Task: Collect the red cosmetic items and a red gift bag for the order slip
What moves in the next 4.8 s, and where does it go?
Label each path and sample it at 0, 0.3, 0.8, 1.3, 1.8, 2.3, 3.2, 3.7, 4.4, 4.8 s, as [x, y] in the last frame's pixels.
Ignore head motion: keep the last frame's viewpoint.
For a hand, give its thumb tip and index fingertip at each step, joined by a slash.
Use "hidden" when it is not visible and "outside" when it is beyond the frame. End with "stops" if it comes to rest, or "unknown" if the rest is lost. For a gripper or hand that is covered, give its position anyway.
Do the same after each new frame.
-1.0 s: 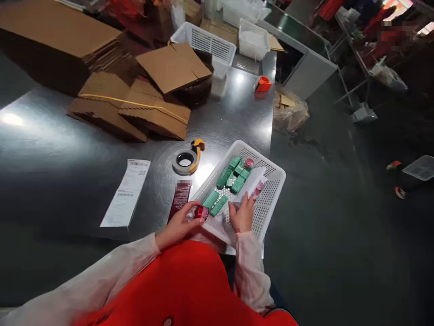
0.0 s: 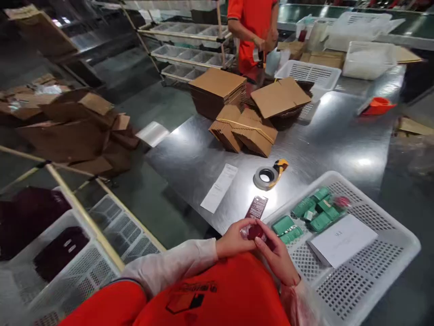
small red cosmetic jar: [254, 232] [241, 221] [216, 202] [215, 196] [224, 198] [225, 200] [225, 198] [224, 199] [225, 197] [228, 193]
left hand: [262, 244]/[262, 225] [230, 224]/[233, 211] [203, 195]/[210, 195] [212, 183]/[216, 180] [213, 186]/[220, 184] stops
right hand: [256, 237]/[254, 221] [241, 215]/[241, 210] [217, 196]/[219, 197] [218, 193]/[219, 193] [227, 196]/[227, 197] [229, 197]/[226, 198] [228, 195]/[224, 198] [229, 196]/[224, 198] [229, 196]/[230, 193] [231, 196]/[235, 186]

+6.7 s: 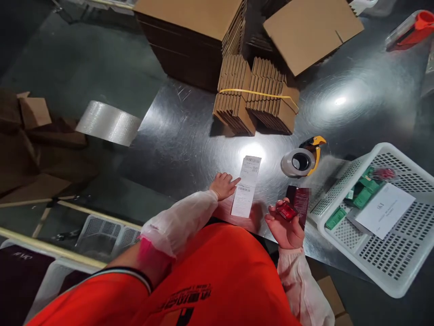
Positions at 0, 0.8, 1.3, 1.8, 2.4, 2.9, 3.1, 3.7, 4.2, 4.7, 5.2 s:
small red cosmetic jar: [288, 212] [286, 211] [286, 211] [285, 214] [282, 216] [292, 222] [368, 254] [364, 253] [361, 249] [359, 248] [347, 240]
right hand: [295, 214]/[286, 200] [294, 215]/[285, 200] [294, 214]/[285, 200] [294, 216]/[285, 201] [289, 217]/[281, 203] [292, 224]/[289, 208] [341, 231]/[350, 237] [348, 234]/[357, 239] [344, 230]/[368, 242] [342, 229]/[364, 240] [333, 226]/[337, 229]

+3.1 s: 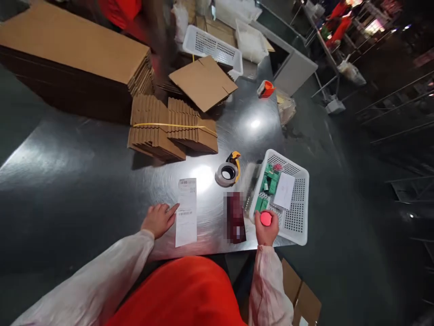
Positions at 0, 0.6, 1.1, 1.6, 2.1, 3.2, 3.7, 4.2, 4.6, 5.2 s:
white paper order slip: [186, 212] [186, 212] [186, 212] [186, 212] [186, 212] [184, 206] [186, 202] [180, 224] [186, 230] [186, 229]
left hand: [173, 214]/[177, 206] [174, 212]/[177, 204] [174, 211]/[177, 202] [173, 211]/[176, 202] [173, 211]/[176, 201] [177, 245]/[179, 224] [176, 230]/[179, 225] [172, 204]/[170, 213] [170, 198]/[168, 206] [172, 197]/[170, 204]
right hand: [256, 211]/[263, 213] [265, 212]/[272, 213] [263, 210]/[277, 212] [262, 210]/[275, 211] [258, 210]/[262, 212] [263, 205]/[268, 203] [200, 233]/[200, 215] [193, 224]/[192, 213] [196, 232]/[192, 219] [194, 235]/[191, 220]

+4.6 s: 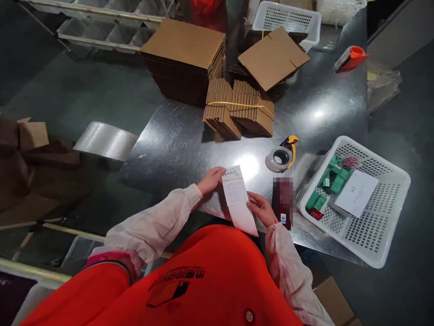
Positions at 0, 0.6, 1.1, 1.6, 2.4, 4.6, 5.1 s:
white paper order slip: [238, 199] [238, 198] [242, 198] [255, 199] [291, 212] [267, 194] [268, 194]
left hand: [229, 169]/[226, 176] [231, 168]/[228, 174] [236, 182]/[236, 185] [253, 200]/[254, 196] [296, 217]/[285, 208] [271, 203]/[264, 195] [272, 202]/[267, 194]
right hand: [246, 203]/[243, 193] [245, 204]/[243, 193] [247, 198]/[247, 191] [261, 201]/[259, 191] [333, 213]/[327, 203] unknown

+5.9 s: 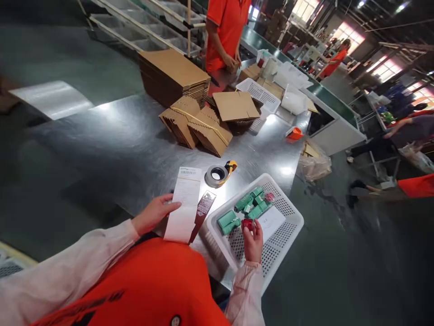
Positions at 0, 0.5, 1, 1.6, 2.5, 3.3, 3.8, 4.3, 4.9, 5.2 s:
small red cosmetic jar: [249, 225] [252, 225] [249, 223] [247, 220] [248, 220] [262, 227] [274, 224] [270, 221] stops
right hand: [247, 227]/[254, 220] [257, 226]/[252, 220] [252, 224]/[249, 219] [250, 222]/[247, 216] [251, 221]/[247, 217] [258, 225]/[264, 222] [269, 220]/[277, 221] [264, 217]/[272, 217] stops

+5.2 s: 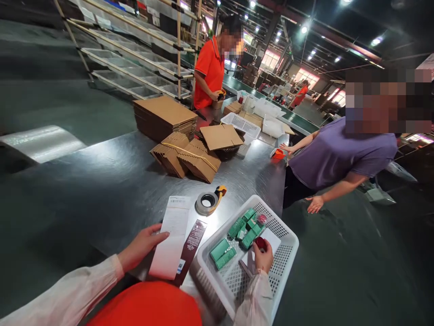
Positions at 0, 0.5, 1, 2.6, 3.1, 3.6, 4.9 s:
small red cosmetic jar: [260, 244] [259, 245] [259, 245] [261, 242] [275, 256] [259, 247] hidden
white paper order slip: [171, 237] [171, 238] [174, 237] [171, 237] [172, 237] [173, 238] [181, 209]
left hand: [173, 233]/[173, 230] [175, 234]/[174, 231] [178, 232]/[177, 230] [175, 236]/[171, 232] [174, 236]/[170, 232] [175, 236]/[173, 232] [189, 232]/[195, 224]
right hand: [255, 242]/[263, 239] [254, 242]/[261, 239] [254, 242]/[261, 239] [255, 240]/[264, 238] [270, 248]/[282, 256] [252, 242]/[259, 240] [185, 239]/[192, 228]

